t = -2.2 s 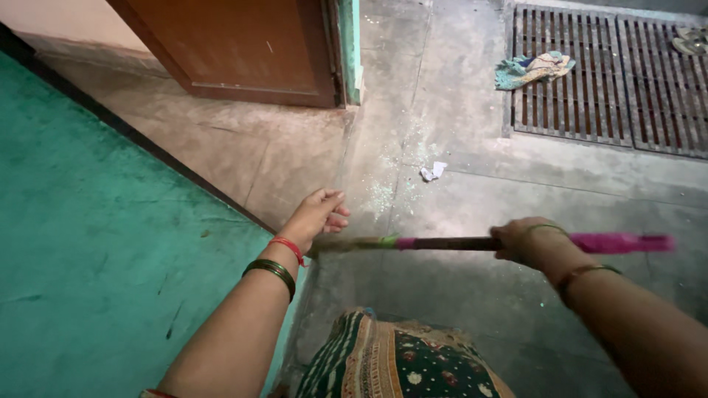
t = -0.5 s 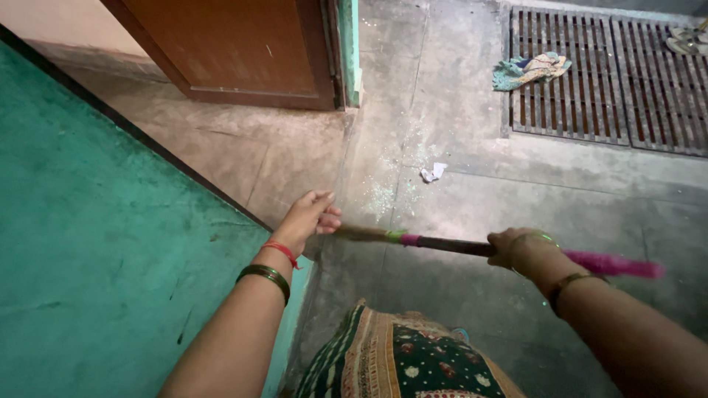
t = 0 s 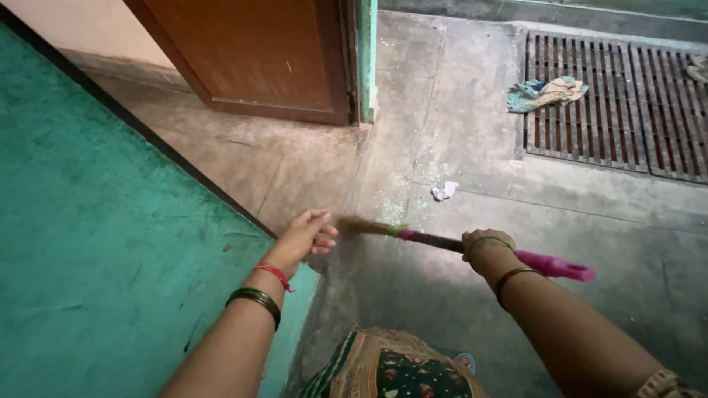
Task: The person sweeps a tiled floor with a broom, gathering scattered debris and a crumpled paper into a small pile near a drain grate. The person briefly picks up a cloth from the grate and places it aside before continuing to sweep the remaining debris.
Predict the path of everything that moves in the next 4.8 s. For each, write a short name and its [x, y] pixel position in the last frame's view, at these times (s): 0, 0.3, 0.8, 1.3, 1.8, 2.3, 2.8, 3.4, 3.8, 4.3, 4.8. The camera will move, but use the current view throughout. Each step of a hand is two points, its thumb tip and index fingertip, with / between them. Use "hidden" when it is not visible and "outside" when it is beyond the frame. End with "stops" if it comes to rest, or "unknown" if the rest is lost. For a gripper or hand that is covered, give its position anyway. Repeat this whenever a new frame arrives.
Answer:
grass broom with pink handle: [448, 243] [450, 250] [428, 243] [358, 241] [370, 229] [381, 230] [346, 215] [430, 188] [431, 161] [437, 155] [441, 142]
left hand: [324, 215]/[330, 215] [319, 210]/[325, 212] [321, 212]/[327, 214] [308, 220]/[316, 222] [312, 218]/[319, 218] [309, 221]/[316, 221] [310, 214]/[316, 213] [314, 184]/[319, 186] [329, 168]/[331, 170] [337, 163]/[339, 166] [339, 160]/[340, 163]
right hand: [466, 259]/[470, 251] [467, 260]/[471, 249] [443, 269]/[447, 267] [370, 244]/[368, 250] [373, 245]/[375, 251] [374, 249]/[376, 252] [349, 229]/[352, 235] [452, 189]/[455, 184] [454, 167]/[455, 161] [460, 159]/[461, 152] [464, 146]/[466, 140]

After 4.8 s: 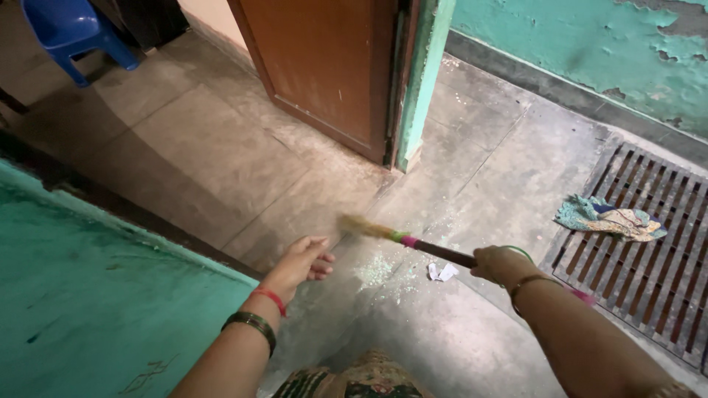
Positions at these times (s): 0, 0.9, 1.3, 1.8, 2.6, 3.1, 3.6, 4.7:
grass broom with pink handle: [450, 255] [426, 260] [376, 252] [369, 235] [380, 241] [378, 200] [379, 212] [416, 254]
left hand: [323, 240]/[328, 240] [334, 239]/[338, 237] [309, 243]/[315, 242] [308, 246]/[313, 245] [307, 242]/[314, 242] [308, 246]/[314, 246] [311, 237]/[317, 236] [307, 251]/[315, 252]
right hand: [473, 271]/[479, 264] [439, 283]/[444, 280] [369, 264]/[370, 268] [369, 249]/[368, 253] [369, 245]/[370, 246] [372, 204]/[372, 207] [368, 226]/[368, 228] [400, 269]/[401, 272]

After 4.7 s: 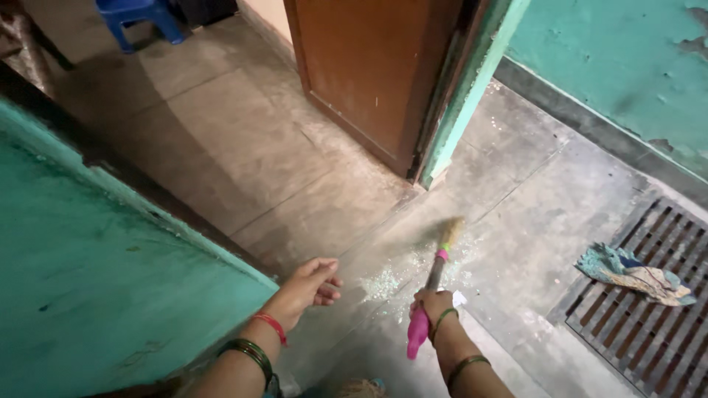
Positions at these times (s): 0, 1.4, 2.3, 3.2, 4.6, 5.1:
grass broom with pink handle: [434, 280] [373, 373] outside outside outside outside
left hand: [331, 265]/[337, 267] [244, 328]/[262, 328] [275, 360]/[290, 354] [316, 376]/[330, 372] [349, 355]/[358, 361] [351, 366]/[361, 375]
right hand: [416, 293]/[417, 296] [364, 383]/[363, 390] outside outside outside outside

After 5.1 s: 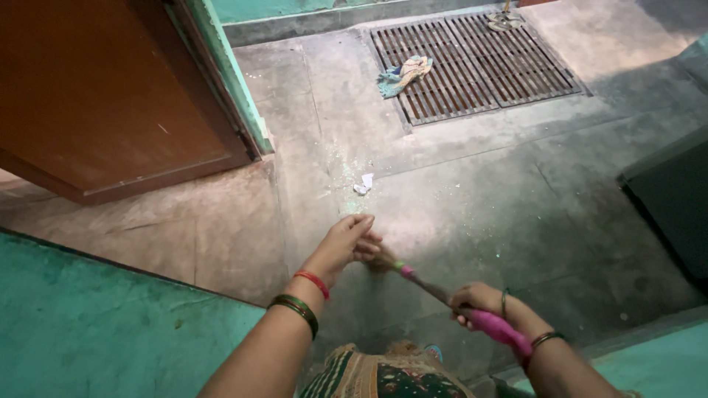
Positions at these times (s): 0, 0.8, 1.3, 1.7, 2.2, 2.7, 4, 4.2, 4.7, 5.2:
grass broom with pink handle: [435, 292] [375, 271] [385, 247] [384, 256] [361, 234] [357, 236] [374, 244] [356, 250] [373, 226] [342, 241]
scattered pale green debris: [351, 195] [351, 195] [351, 192] [351, 186] [335, 183] [479, 217] stops
left hand: [366, 219]/[374, 223] [336, 225]/[342, 231] [330, 224]/[337, 228] [319, 227]/[327, 229] [308, 229]/[317, 230] [288, 234]/[296, 236] [316, 234]/[323, 235] [321, 231]/[329, 234] [304, 228]/[310, 229] [295, 231]/[303, 232]
right hand: [452, 301]/[450, 308] [387, 279]/[385, 286] [387, 270]/[388, 271] [388, 266]/[389, 272] [362, 257]/[364, 259] [358, 248]/[361, 252] [374, 262]/[373, 263] [371, 259]/[369, 266] [367, 242]/[368, 245] [356, 249]/[358, 254]

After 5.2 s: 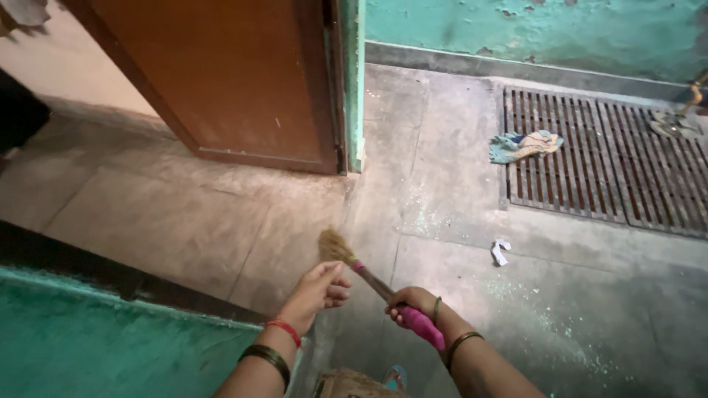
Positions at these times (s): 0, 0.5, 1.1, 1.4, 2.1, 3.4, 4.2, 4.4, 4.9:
grass broom with pink handle: [381, 289] [405, 271] [437, 275] [417, 256] [410, 235] [419, 192] [406, 172] [407, 166] [381, 126]
left hand: [336, 266]/[343, 268] [357, 265]/[363, 268] [369, 260]/[373, 263] [380, 251]/[385, 253] [388, 217]/[393, 225] [376, 163]/[379, 172] [370, 90]/[374, 101] [370, 84]/[373, 95] [365, 75]/[369, 87]
right hand: [390, 303]/[391, 309] [411, 292]/[410, 297] [425, 277]/[425, 279] [419, 268]/[418, 272] [411, 243]/[409, 249] [413, 196]/[411, 202] [408, 184]/[407, 189] [404, 177]/[401, 182] [375, 140]/[375, 143]

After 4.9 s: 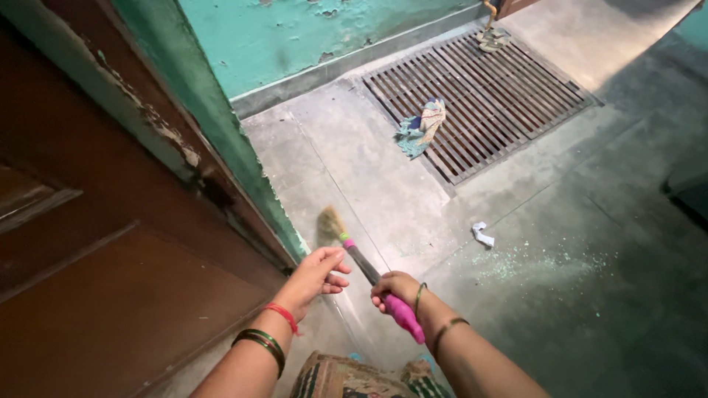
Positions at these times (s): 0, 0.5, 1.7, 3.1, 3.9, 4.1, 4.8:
grass broom with pink handle: [367, 270] [412, 263] [450, 236] [495, 250] [415, 300] [422, 315] [406, 337]
left hand: [338, 253]/[344, 255] [346, 243]/[352, 247] [419, 208]/[421, 214] [456, 203]/[457, 211] [419, 200]/[421, 209] [407, 207]/[411, 214] [372, 236]/[378, 242]
right hand: [376, 290]/[376, 292] [402, 275]/[402, 278] [442, 239]/[440, 243] [484, 270]/[486, 269] [408, 322]/[412, 321] [402, 338]/[414, 335] [391, 360]/[398, 362]

